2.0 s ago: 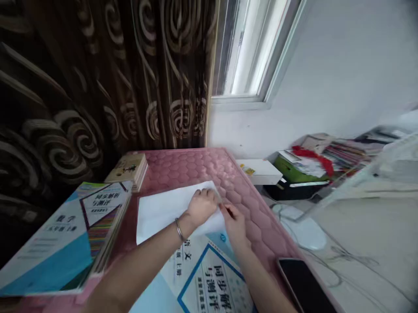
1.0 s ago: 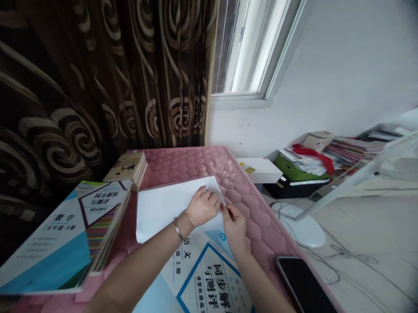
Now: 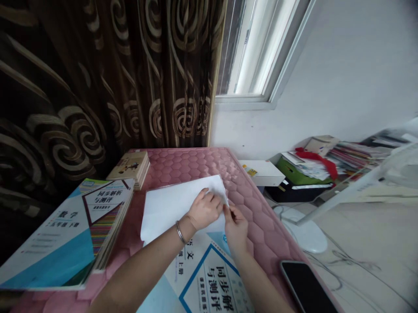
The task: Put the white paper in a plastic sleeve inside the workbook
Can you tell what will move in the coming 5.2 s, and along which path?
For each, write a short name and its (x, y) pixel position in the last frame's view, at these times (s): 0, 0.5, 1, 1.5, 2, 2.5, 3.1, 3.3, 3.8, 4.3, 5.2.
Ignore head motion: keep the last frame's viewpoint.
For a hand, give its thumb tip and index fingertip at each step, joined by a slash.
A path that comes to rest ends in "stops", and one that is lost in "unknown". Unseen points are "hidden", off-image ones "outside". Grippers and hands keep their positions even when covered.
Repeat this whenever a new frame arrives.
Chinese language workbook: (201, 270) (192, 264) (190, 263) (190, 260) (192, 258) stops
left hand: (219, 205)/(218, 205) (174, 206)/(175, 208) (148, 203)/(148, 200) (151, 209)/(148, 203) (149, 209)/(151, 202) (182, 205)/(177, 194) (177, 197)/(173, 188) (177, 197)/(174, 187) (165, 193)/(159, 187) (165, 212)/(160, 202) (163, 212)/(160, 201)
right hand: (225, 206)/(222, 209) (222, 203)/(221, 211) (222, 202)/(222, 203) (220, 198)/(221, 199) (221, 204)/(218, 201) (210, 204)/(207, 198) (184, 197)/(187, 190) (177, 194)/(180, 188) (201, 190)/(208, 184) (182, 196)/(181, 190) (155, 190)/(156, 188)

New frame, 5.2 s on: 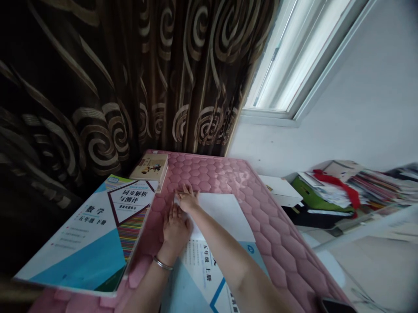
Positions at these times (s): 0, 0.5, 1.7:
left hand: (185, 219)/(181, 207) (198, 218)/(193, 208) (249, 225)/(240, 211)
right hand: (176, 194)/(175, 192) (237, 206)/(234, 200) (235, 201)/(235, 194)

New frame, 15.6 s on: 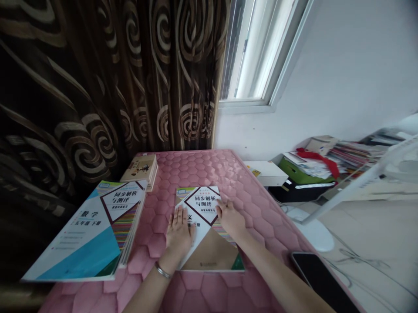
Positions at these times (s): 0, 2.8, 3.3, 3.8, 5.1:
left hand: (190, 224)/(184, 209) (244, 279)/(241, 246) (204, 298)/(200, 262) (199, 291)/(193, 257) (207, 233)/(205, 214)

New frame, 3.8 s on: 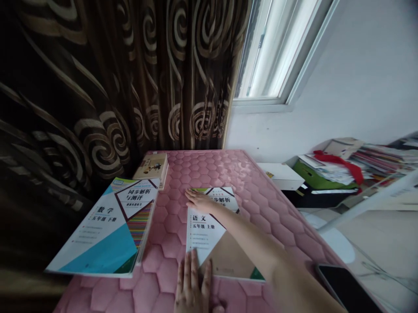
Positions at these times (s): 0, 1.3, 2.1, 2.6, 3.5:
Chinese language workbook: (218, 231) (220, 230) (217, 196) (213, 226) (215, 229)
left hand: (214, 295)/(208, 260) (222, 235)/(219, 216) unknown
right hand: (186, 204)/(185, 193) (238, 224)/(234, 225) (230, 212)/(222, 208) (226, 252)/(219, 246) (265, 265)/(253, 255)

